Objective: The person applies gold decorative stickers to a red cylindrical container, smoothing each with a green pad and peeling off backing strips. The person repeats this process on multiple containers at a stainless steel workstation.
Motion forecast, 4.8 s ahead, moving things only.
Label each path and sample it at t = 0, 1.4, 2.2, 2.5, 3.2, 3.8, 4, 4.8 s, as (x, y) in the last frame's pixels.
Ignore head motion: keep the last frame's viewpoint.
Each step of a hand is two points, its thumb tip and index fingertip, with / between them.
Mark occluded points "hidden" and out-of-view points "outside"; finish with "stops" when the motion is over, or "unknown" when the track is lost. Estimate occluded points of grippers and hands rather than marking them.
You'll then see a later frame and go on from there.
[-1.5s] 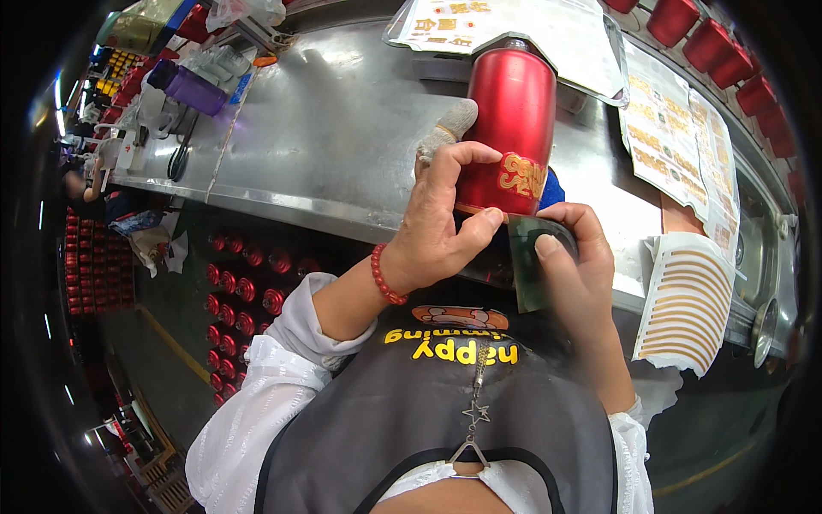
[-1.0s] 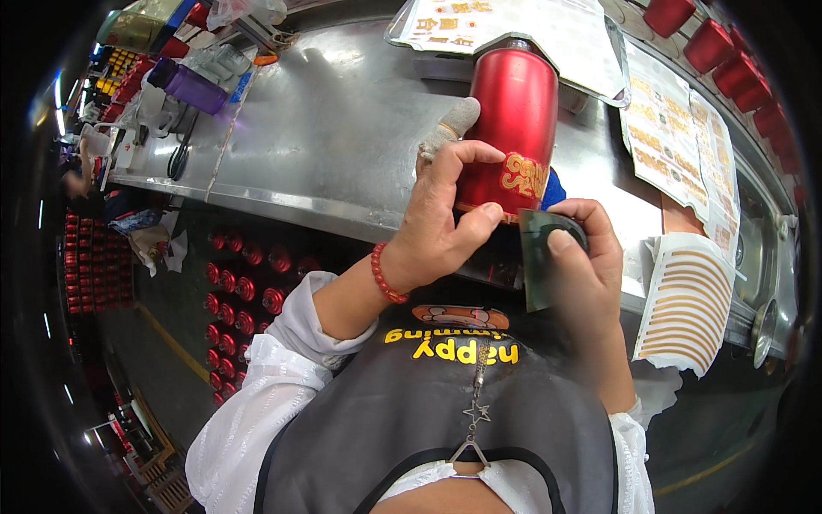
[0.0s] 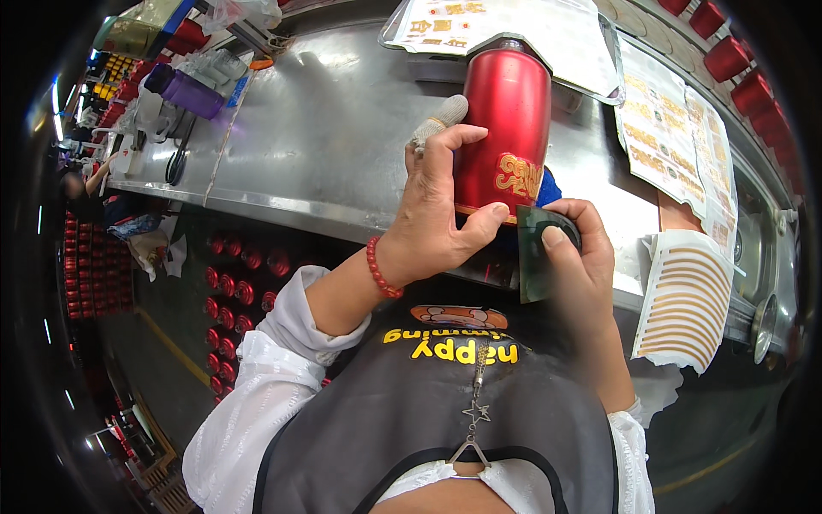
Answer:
red bottle with gold decals: (505, 132) (498, 117) (506, 129) (506, 132) (523, 122) (507, 131) stops
green smoothing pad: (541, 251) (515, 222) (535, 259) (537, 259) (556, 253) (537, 258) stops
left hand: (490, 204)/(475, 131) (472, 206)/(476, 198) (469, 198)/(474, 164) (491, 212)/(485, 166) (516, 212)/(508, 164) (498, 214)/(485, 155) (493, 208)/(484, 157) (454, 233)/(478, 231)
right hand: (549, 229)/(543, 215) (523, 219)/(524, 199) (538, 244)/(536, 224) (543, 240)/(540, 225) (566, 237)/(564, 219) (545, 240)/(542, 225) (543, 239)/(541, 224) (547, 231)/(541, 220)

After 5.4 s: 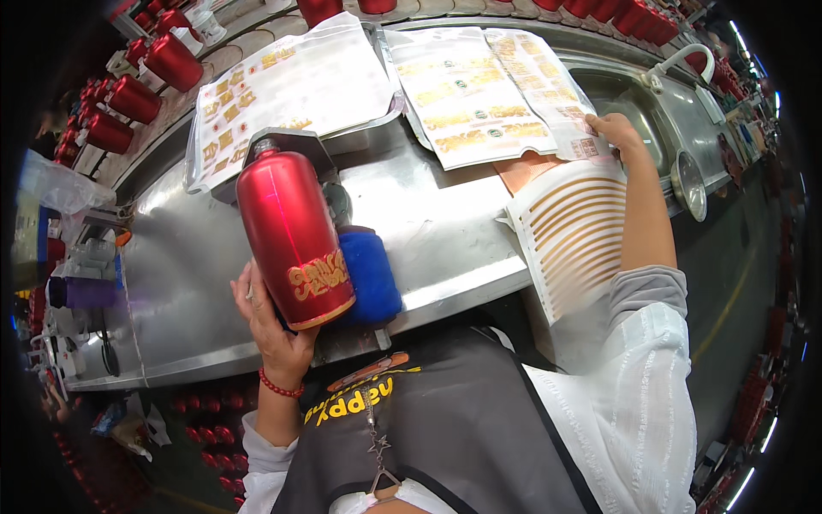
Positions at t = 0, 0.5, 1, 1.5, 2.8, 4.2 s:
green smoothing pad: hidden hidden hidden hidden (340, 168) (295, 166)
square gold label sticker: hidden (588, 125) (585, 82) (472, 55) (303, 211) (298, 212)
left hand: (324, 310)/(257, 264) (318, 311)/(253, 266) (322, 311)/(253, 264) (342, 306)/(267, 248) (290, 229)/(255, 189) (299, 262)/(251, 199)
right hand: (588, 119)/(595, 134) (597, 123)/(598, 132) (595, 77)/(598, 73) (476, 43)/(479, 40) (344, 201)/(294, 184) (300, 179)/(283, 164)

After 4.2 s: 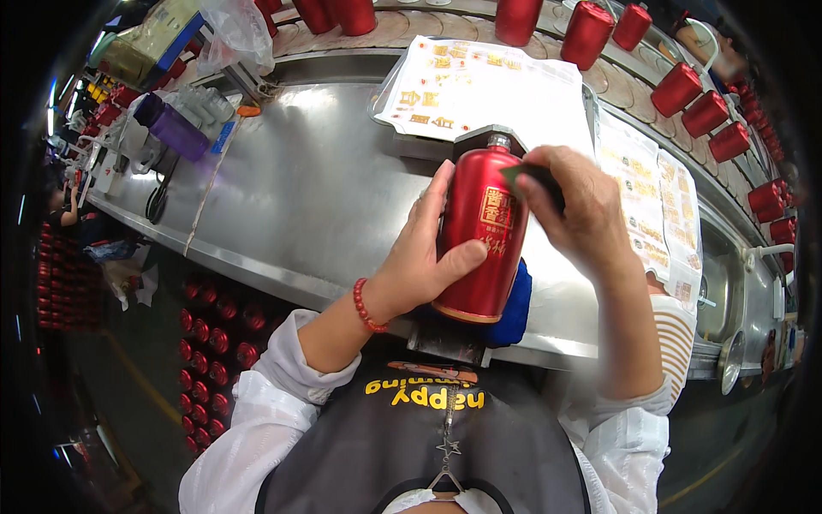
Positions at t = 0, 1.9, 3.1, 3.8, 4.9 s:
red bottle with gold decals: (482, 234) (299, 314) (296, 412) hidden hidden
red embossed bottle: hidden hidden (670, 79) (484, 258) (487, 243)
square gold label sticker: (496, 216) (322, 309) hidden hidden hidden
left hand: (484, 260)/(445, 172) (213, 291)/(232, 267) (300, 406)/(291, 411) (478, 195)/(506, 213) (476, 199)/(481, 182)

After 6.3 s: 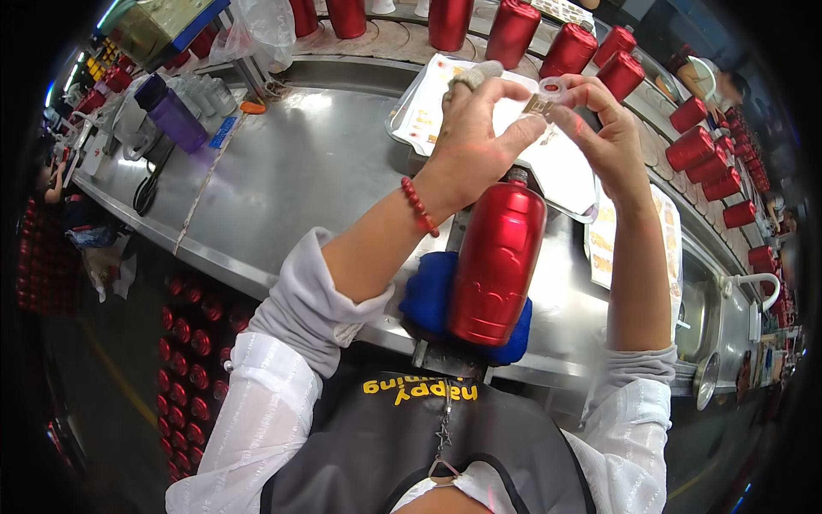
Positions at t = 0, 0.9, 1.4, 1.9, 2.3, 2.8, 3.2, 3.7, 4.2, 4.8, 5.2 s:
red embossed bottle: (497, 261) (497, 261) (479, 241) stops
gold two-character sticker: (539, 109) (527, 136) (550, 166) (502, 230) (500, 234) stops
left hand: (540, 128)/(523, 102) (496, 188)/(489, 153) (467, 325)/(452, 225) (506, 257)/(458, 178) (480, 231)/(458, 182) (490, 245)/(459, 175) (485, 237)/(457, 176) (487, 240)/(457, 177) (488, 247)/(458, 177) (491, 228)/(464, 180) (490, 209)/(467, 176)
right hand: (551, 116)/(558, 110) (534, 124)/(538, 120) (577, 151)/(583, 150) (517, 196)/(527, 196) (516, 195)/(526, 199) (516, 191)/(528, 195) (516, 191)/(527, 195) (514, 191)/(527, 195) (513, 194)/(526, 197) (512, 192)/(525, 196) (517, 190)/(522, 185)

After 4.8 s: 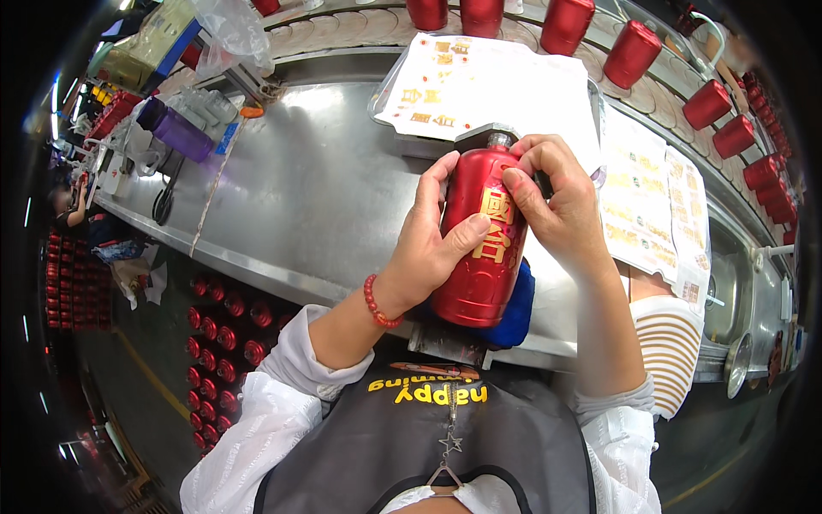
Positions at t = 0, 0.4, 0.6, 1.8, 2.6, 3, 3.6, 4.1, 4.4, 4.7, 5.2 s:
green smoothing pad: (543, 185) (546, 181) hidden hidden hidden hidden hidden (572, 193) (563, 179) (559, 187) (551, 151)
left hand: (485, 217)/(460, 163) (485, 196)/(464, 158) (476, 179)/(465, 151) (492, 167)/(478, 151) (498, 164)/(483, 144) (496, 190)/(514, 150) (500, 166)/(496, 152) (498, 152)/(491, 142) (490, 164)/(483, 143) (500, 162)/(487, 146) (494, 221)/(518, 170)
right hand: (510, 174)/(526, 177) (517, 171)/(523, 164) (544, 183)/(542, 147) (502, 260)/(536, 186) (501, 259)/(536, 186) (500, 261)/(536, 185) (503, 260)/(538, 186) (562, 197)/(568, 160) (559, 157)/(558, 149) (559, 165)/(554, 158) (550, 137)/(555, 126)

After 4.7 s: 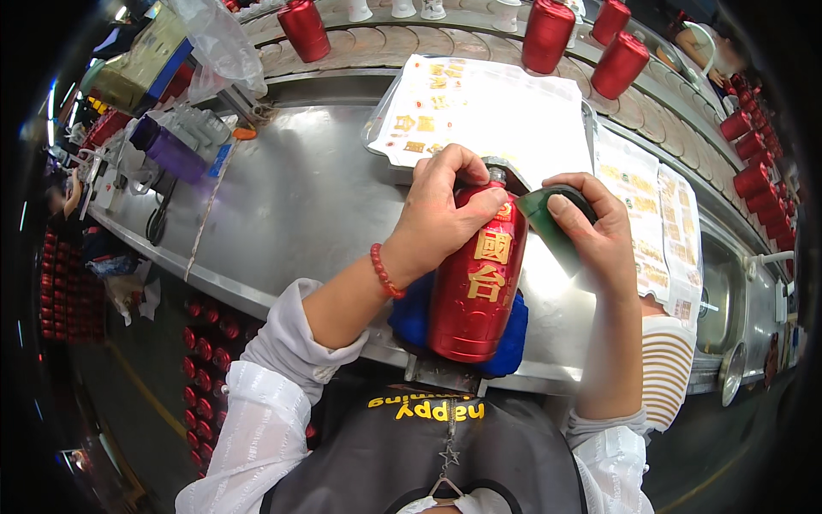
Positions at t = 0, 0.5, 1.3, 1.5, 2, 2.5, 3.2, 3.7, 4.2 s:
green smoothing pad: (552, 221) (545, 186) (497, 370) (546, 265) (532, 273) hidden hidden hidden hidden
gold two-character sticker: (491, 260) (491, 260) (487, 250) (491, 249) (488, 250) (488, 242) (479, 245) (481, 250) (491, 263)
gold strip sticker with green emblem: hidden hidden hidden hidden hidden (630, 180) (620, 165) (630, 165) (644, 188)
left hand: (494, 195)/(481, 178) (488, 261)/(511, 208) (461, 351)/(434, 269) (463, 349)/(440, 268) (455, 362)/(487, 275) (478, 342)/(505, 295) (472, 340)/(499, 304) (475, 344)/(502, 306) (495, 276)/(530, 234)
right hand: (553, 199)/(547, 191) (544, 172)/(549, 160) (493, 351)/(485, 341) (523, 272)/(535, 254) (530, 260)/(531, 253) (659, 196)/(657, 184) (644, 164)/(658, 159) (660, 147)/(664, 146) (691, 171)/(704, 175)

